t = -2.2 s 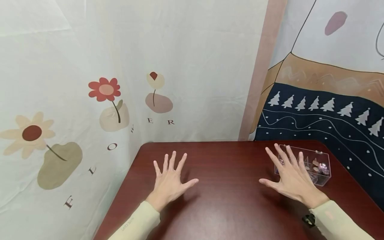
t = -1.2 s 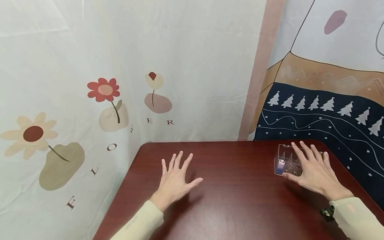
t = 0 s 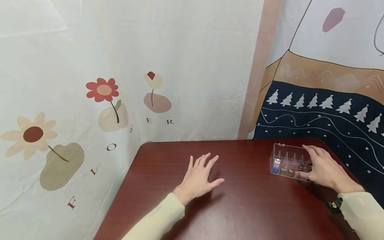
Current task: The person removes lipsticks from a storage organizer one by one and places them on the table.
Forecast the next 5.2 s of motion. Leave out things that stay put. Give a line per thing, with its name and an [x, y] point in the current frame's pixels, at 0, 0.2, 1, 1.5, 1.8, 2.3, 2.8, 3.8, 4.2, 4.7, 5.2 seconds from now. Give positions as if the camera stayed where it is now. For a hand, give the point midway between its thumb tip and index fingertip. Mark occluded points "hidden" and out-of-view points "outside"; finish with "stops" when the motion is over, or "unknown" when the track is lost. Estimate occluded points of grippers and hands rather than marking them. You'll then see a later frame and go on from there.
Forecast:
clear plastic lipstick organizer: [296, 162] [294, 163] [287, 163] [280, 165] [276, 165] [269, 166] [261, 167] [247, 170] [242, 170] [236, 171] [230, 172]
left hand: [216, 168] [221, 168] [241, 167] [250, 166] [250, 165] [246, 165] [238, 167] [223, 170] [218, 171] [212, 173] [206, 174]
right hand: [295, 161] [294, 162] [289, 162] [283, 163] [279, 163] [272, 164] [265, 165] [250, 166] [245, 166] [240, 168] [236, 168]

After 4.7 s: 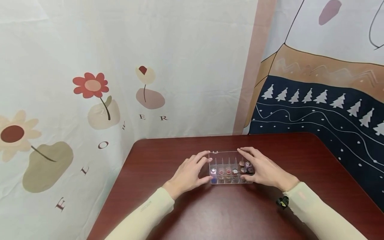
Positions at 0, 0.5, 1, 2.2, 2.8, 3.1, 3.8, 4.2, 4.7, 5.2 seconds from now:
clear plastic lipstick organizer: [231, 168] [225, 169] [220, 170] stops
slim brown lipstick with rose-gold top: [241, 166] [241, 166] [241, 166] [241, 166] [241, 166] [241, 166] hidden hidden [222, 164] [223, 160]
left hand: [207, 170] [201, 171] [195, 172] [196, 170] [215, 164] [222, 163] stops
right hand: [235, 165] [232, 165] [227, 166] stops

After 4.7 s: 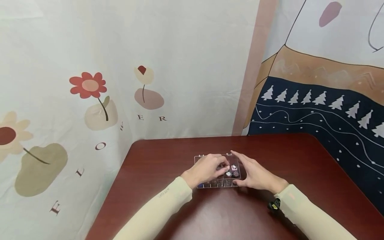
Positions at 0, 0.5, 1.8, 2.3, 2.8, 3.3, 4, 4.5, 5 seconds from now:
slim brown lipstick with rose-gold top: [227, 169] [227, 167] [208, 152] [200, 150] [187, 151] [184, 159] [186, 166] stops
left hand: [223, 168] [222, 166] [204, 150] [191, 145] [180, 146] [178, 155] [179, 162] stops

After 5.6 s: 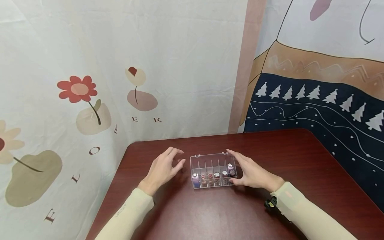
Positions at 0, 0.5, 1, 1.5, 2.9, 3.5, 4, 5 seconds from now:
left hand: [178, 158] [186, 155] [198, 156] [211, 158] [226, 166] [227, 166] [227, 167] [226, 164]

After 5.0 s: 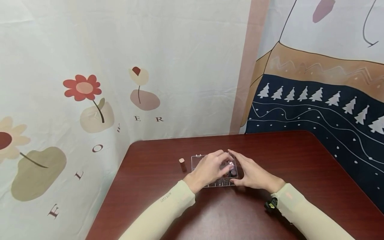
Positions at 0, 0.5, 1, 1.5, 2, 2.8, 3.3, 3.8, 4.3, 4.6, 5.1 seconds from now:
pink and blue gradient lipstick: [231, 166] [230, 166] [226, 165] [218, 163] [212, 162] [200, 159] [193, 156] [183, 152] [175, 153] [171, 154] [172, 160]
left hand: [227, 164] [225, 163] [221, 161] [214, 160] [206, 159] [193, 154] [185, 152] [176, 148] [167, 148] [165, 150] [166, 156]

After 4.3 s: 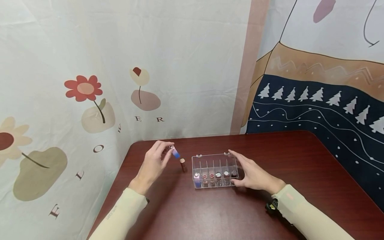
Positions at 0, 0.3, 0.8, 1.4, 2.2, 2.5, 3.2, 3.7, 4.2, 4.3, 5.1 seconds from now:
pink and blue gradient lipstick: [175, 153] [172, 155] [172, 160] [175, 166] stops
left hand: [168, 148] [165, 150] [166, 156] [170, 162] [170, 161] [171, 159] [179, 160] [185, 165] [189, 170] [190, 171] [194, 176]

